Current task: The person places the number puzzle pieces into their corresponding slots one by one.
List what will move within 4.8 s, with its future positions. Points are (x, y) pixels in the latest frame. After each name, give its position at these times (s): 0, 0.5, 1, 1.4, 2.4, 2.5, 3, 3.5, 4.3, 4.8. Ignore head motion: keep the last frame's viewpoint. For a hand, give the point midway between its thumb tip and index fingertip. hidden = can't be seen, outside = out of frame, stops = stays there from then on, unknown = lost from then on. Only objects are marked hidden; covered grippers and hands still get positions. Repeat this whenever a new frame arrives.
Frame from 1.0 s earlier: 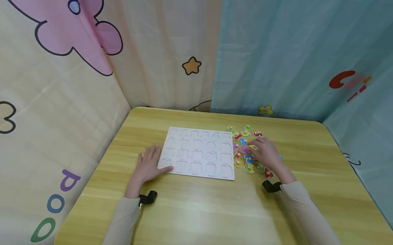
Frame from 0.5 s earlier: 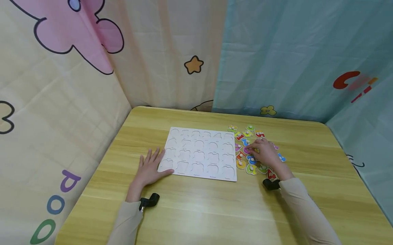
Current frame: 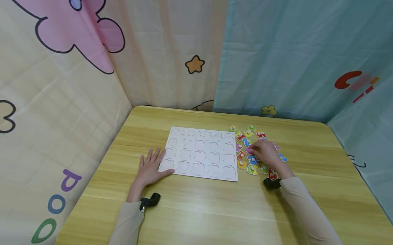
pink number 0 puzzle piece: (249, 150) (222, 144) (179, 135) (174, 133) stops
right hand: (249, 150) (220, 145) (178, 134) (172, 133) (175, 133) (177, 135) (209, 138) (256, 140) (279, 146) (270, 145)

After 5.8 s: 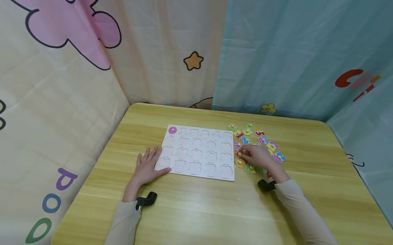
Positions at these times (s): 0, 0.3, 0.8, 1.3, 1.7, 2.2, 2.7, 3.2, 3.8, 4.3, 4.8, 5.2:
orange number 1 puzzle piece: (238, 154) (240, 151) (216, 141) (189, 133) (182, 131) stops
right hand: (239, 156) (241, 154) (215, 143) (187, 133) (181, 131) (180, 130) (180, 130) (184, 134) (209, 143) (257, 136) (280, 134) (269, 133)

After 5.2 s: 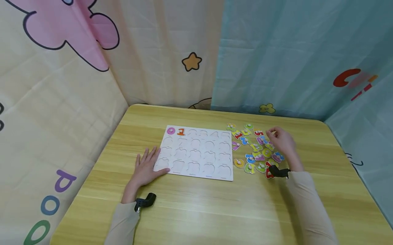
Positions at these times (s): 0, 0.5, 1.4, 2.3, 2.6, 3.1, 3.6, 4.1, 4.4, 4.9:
blue number 2 puzzle piece: (250, 159) (250, 159) (249, 157) (221, 146) (202, 140) (192, 134) stops
right hand: (268, 132) (257, 134) (249, 158) (221, 145) (201, 137) (191, 132) (190, 132) (189, 132) (190, 132) (201, 138)

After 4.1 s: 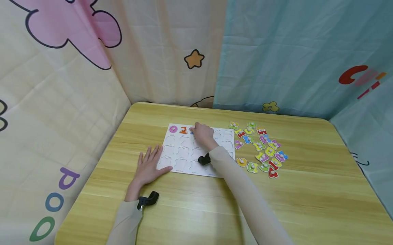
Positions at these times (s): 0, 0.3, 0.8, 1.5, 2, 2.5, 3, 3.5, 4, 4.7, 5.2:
green number 3 puzzle piece: (265, 167) (265, 167) (265, 167) (265, 167) (264, 167) (261, 166) (245, 161) (210, 137) (205, 133) stops
right hand: (191, 130) (192, 130) (203, 136) (257, 149) (266, 169) (264, 168) (246, 160) (211, 136) (204, 132) stops

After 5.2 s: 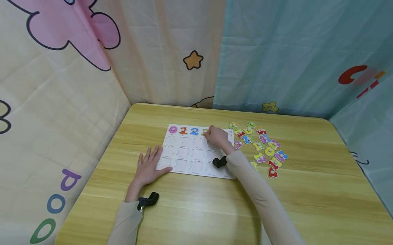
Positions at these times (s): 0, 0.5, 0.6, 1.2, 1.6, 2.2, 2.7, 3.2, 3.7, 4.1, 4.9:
red number 4 puzzle piece: (273, 174) (273, 174) (273, 174) (273, 174) (273, 174) (273, 174) (273, 174) (269, 169) (233, 145) (216, 134) (215, 134)
right hand: (205, 135) (209, 142) (212, 143) (237, 138) (252, 136) (272, 137) (273, 167) (268, 171) (234, 146) (216, 133) (214, 134)

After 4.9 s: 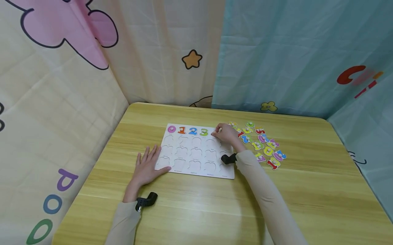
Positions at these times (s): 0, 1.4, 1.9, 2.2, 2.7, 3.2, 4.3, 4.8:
yellow number 5 puzzle piece: (247, 130) (247, 130) (248, 131) (242, 130) (226, 135) stops
right hand: (213, 134) (246, 129) (248, 131) (243, 131) (225, 134) (225, 135) (251, 123) (251, 126)

